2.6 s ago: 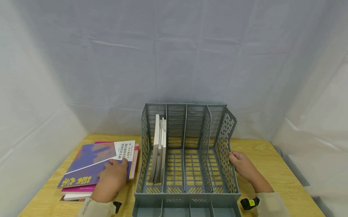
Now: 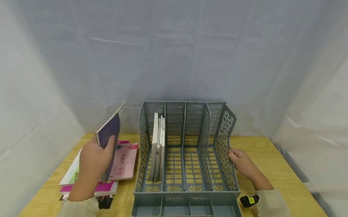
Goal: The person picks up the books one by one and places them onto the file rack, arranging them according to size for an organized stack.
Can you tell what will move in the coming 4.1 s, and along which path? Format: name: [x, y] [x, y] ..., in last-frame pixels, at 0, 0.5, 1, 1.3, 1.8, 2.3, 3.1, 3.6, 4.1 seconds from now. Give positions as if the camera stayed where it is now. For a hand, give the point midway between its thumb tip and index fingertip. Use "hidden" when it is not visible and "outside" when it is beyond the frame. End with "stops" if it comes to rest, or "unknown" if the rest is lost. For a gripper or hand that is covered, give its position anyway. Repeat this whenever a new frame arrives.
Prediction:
purple and white book: [110, 137] [124, 132] [121, 130] [126, 128] [122, 129] [122, 130] [129, 130] [117, 130] hidden
left hand: [107, 134] [115, 145] [117, 143] [120, 146] [118, 147] [119, 149] [122, 150] [113, 149] unknown
right hand: [223, 154] [223, 154] [223, 154] [224, 154] [222, 154] [223, 154] [224, 144] [224, 142] unknown

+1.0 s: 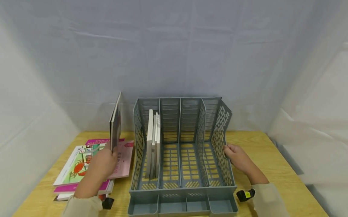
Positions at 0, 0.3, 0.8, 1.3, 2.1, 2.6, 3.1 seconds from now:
purple and white book: [115, 128] [121, 126] [116, 127] [117, 128] [124, 128] [112, 128] hidden
left hand: [112, 142] [115, 144] [113, 146] [114, 147] [117, 149] [108, 147] unknown
right hand: [220, 150] [220, 150] [218, 150] [219, 150] [220, 139] [221, 138] unknown

